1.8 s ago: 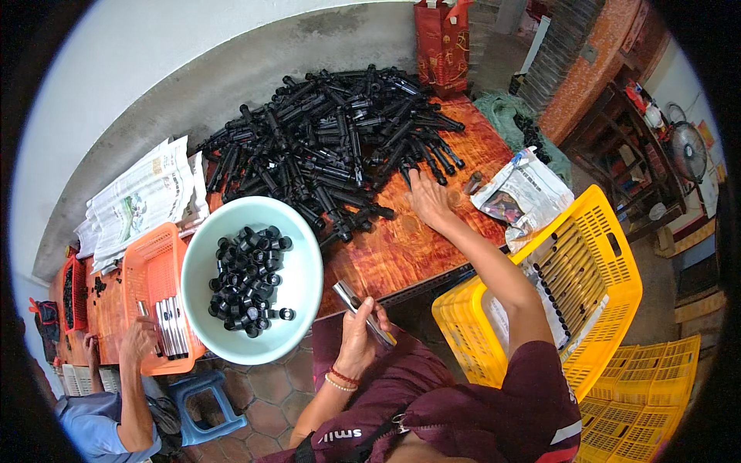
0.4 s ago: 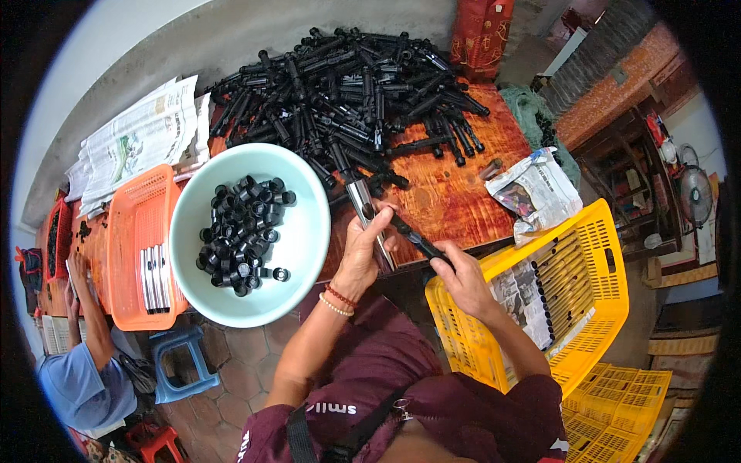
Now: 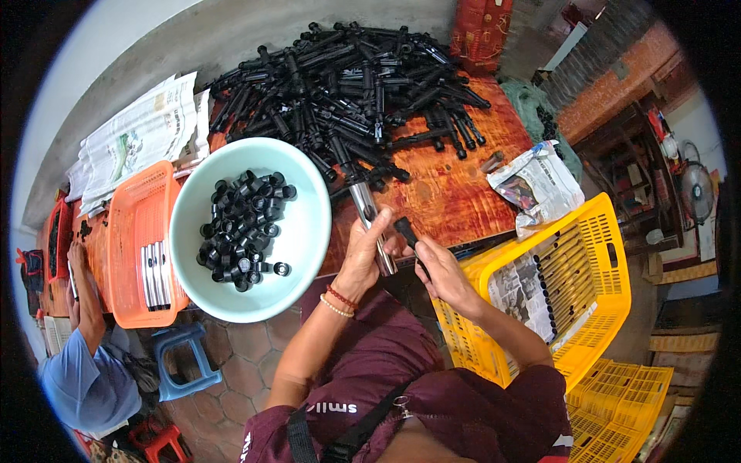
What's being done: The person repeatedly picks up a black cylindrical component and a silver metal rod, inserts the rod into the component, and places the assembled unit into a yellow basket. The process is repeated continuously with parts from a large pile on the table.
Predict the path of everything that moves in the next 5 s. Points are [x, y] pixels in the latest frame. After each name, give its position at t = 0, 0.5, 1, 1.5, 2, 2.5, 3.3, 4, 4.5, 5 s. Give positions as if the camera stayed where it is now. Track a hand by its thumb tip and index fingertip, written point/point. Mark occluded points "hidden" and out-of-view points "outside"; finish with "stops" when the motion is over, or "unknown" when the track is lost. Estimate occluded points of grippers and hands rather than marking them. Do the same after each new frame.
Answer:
silver metal tube: [373, 228] [365, 220] [373, 225] [375, 224] [379, 224] [376, 227] [361, 211] [354, 228] [373, 214] [392, 235]
black plastic cylindrical insert: [412, 242] [412, 272] [411, 283] [412, 293] [415, 290] [412, 282] [407, 270] [402, 269] [436, 266] hidden
left hand: [388, 208]/[390, 218] [368, 192]/[372, 208] [386, 203]/[382, 213] [390, 200]/[387, 213] [395, 203]/[390, 221] [394, 206]/[387, 218] [339, 187]/[367, 199] [360, 201]/[358, 225] [370, 184]/[363, 212] [401, 209]/[402, 230]
right hand: [420, 246]/[409, 258] [423, 279]/[418, 290] [408, 268]/[402, 281] [407, 270]/[405, 283] [408, 273]/[405, 286] [408, 274]/[408, 286] [397, 286]/[399, 286] [407, 281]/[422, 277] [439, 297]/[448, 222] [418, 277]/[419, 211]

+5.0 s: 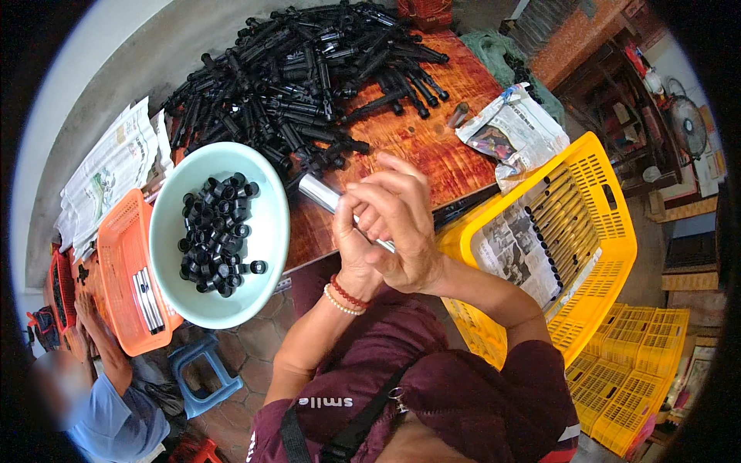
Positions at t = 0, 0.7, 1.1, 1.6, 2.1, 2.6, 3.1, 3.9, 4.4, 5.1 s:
silver metal tube: [347, 213] [310, 208] [358, 195] [364, 194] [358, 198] [351, 201] [353, 200] [354, 203] hidden hidden
black plastic end cap: hidden hidden hidden hidden [302, 171] [337, 190] [350, 192] [353, 195] hidden hidden
left hand: [352, 183]/[356, 205] [322, 183]/[321, 207] [366, 191]/[355, 196] [371, 191]/[356, 194] [372, 192]/[358, 192] [371, 192]/[355, 193] [372, 193]/[354, 197] [373, 196]/[363, 181] [370, 212]/[364, 191] [361, 220]/[359, 206]
right hand: [364, 256]/[358, 182] [386, 219]/[382, 214] [390, 206]/[379, 202] [257, 266]/[252, 262] [307, 178]/[297, 168] [348, 202]/[345, 185] [350, 204]/[343, 178] [349, 211]/[335, 193] [287, 235]/[314, 211] [289, 234]/[314, 212]

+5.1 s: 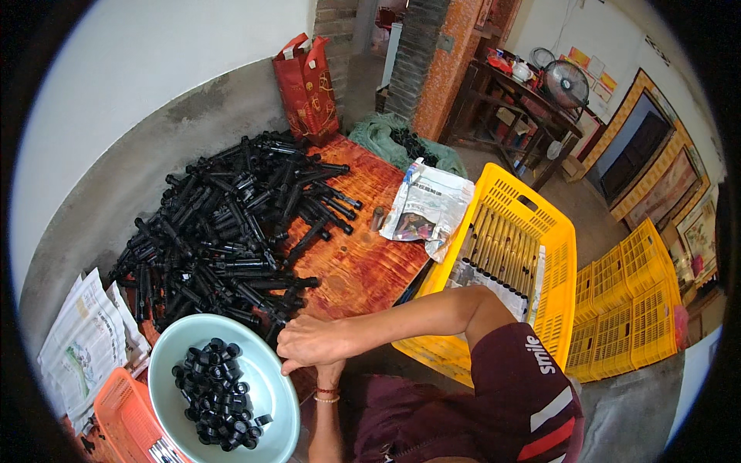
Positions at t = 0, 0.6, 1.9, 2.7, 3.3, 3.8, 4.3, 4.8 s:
silver metal tube: hidden hidden [338, 324] [324, 324] [324, 321] [336, 307] stops
black plastic end cap: hidden hidden [339, 312] [325, 315] [326, 311] [342, 295] stops
short steel cylinder tool: [377, 219] [377, 219] [377, 219] [381, 214] [372, 217] [369, 273] [347, 292] [339, 296]
left hand: [335, 340]/[328, 329] [340, 331]/[337, 323] [348, 317]/[337, 307] [335, 309]/[330, 319] [335, 312]/[329, 317] [342, 306]/[333, 312] stops
right hand: [288, 378]/[298, 352] [284, 374]/[294, 351] [344, 334]/[329, 314] [370, 219]/[375, 212] [364, 217]/[365, 220] [362, 295]/[357, 276] [353, 309]/[335, 292] [345, 311]/[328, 294]

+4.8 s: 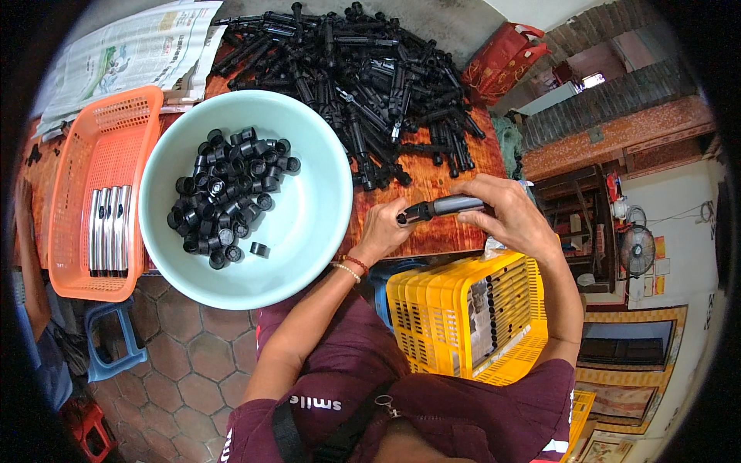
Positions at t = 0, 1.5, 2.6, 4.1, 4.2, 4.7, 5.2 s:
short steel cylinder tool: [459, 205] [461, 200] [454, 206] hidden hidden hidden [442, 208]
right hand: [463, 219]/[461, 195] [465, 207]/[456, 197] [460, 218]/[466, 200] [440, 221]/[454, 212] [438, 221]/[453, 212] [434, 220]/[453, 207] [434, 217]/[466, 205]

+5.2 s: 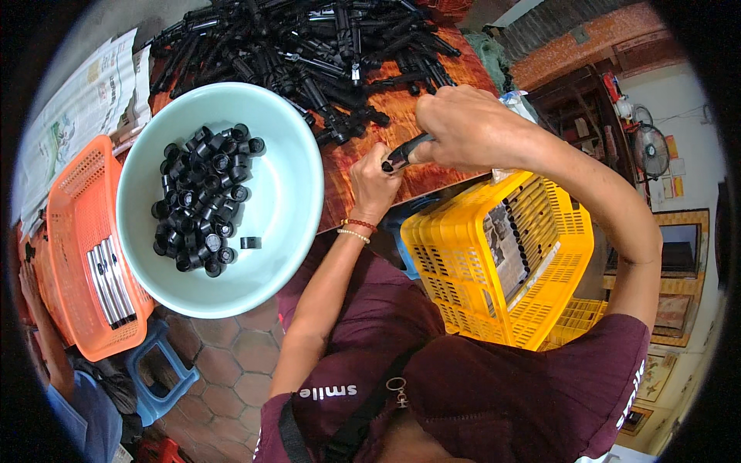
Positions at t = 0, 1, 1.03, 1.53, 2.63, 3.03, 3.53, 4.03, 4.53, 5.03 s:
silver metal tube: [394, 161] [372, 168] [373, 167] [380, 170] [76, 287] [95, 291] stops
black plastic end cap: [404, 153] [373, 159] [374, 159] [383, 155] [73, 251] hidden hidden hidden hidden hidden
short steel cylinder tool: [421, 141] [496, 127] [497, 125] [463, 96] [465, 102] stops
silver metal tube: hidden hidden hidden hidden hidden hidden hidden [509, 196] [570, 184] [368, 203]
left hand: [402, 157]/[387, 161] [391, 156]/[378, 164] [390, 156]/[377, 164] [385, 178]/[376, 164] [88, 278]/[79, 274] [82, 293]/[76, 288] [142, 266]/[133, 244] [364, 258]/[364, 250] [396, 231]/[393, 218] [372, 181]/[373, 191]
right hand: [417, 153]/[451, 131] [511, 121]/[494, 117] [510, 118]/[493, 115] [462, 90]/[462, 90] [479, 143]/[482, 131] [552, 168]/[553, 163] [519, 228]/[520, 225] [503, 204]/[505, 193] [576, 210]/[578, 198] [423, 232]/[419, 213]

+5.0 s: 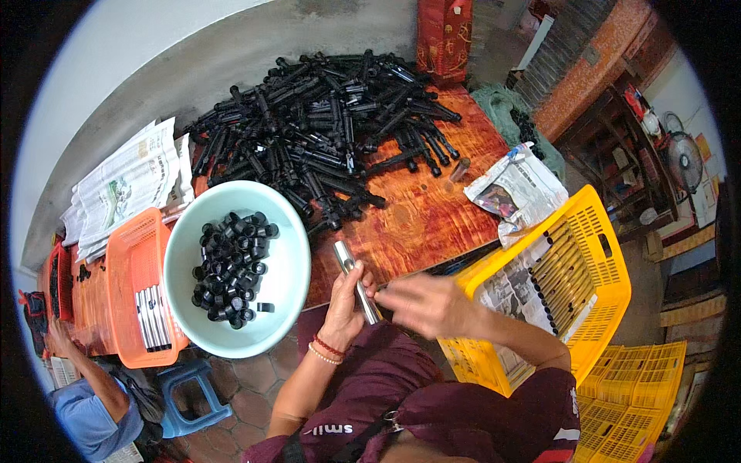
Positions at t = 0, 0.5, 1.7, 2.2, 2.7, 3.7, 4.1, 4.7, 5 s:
silver metal tube: [357, 281] [353, 293] [347, 245] [340, 244] [337, 239] [335, 236] [314, 242] [320, 248] [320, 249]
black plastic cylindrical insert: [394, 161] [394, 161] [396, 285] [391, 286] [392, 297] [391, 277] [382, 282] stops
left hand: [359, 262]/[362, 270] [357, 278]/[359, 279] [345, 221]/[350, 233] [336, 220]/[342, 231] [336, 216]/[341, 227] [334, 216]/[347, 228] [304, 214]/[321, 230] [322, 222]/[323, 246] [320, 222]/[322, 244]
right hand: [398, 308]/[390, 291] [391, 170]/[383, 159] [397, 290]/[400, 289] [383, 287]/[389, 289] [382, 280]/[378, 294] [375, 278]/[378, 267] [377, 293]/[392, 284] [393, 291]/[401, 282] [388, 290]/[398, 278]

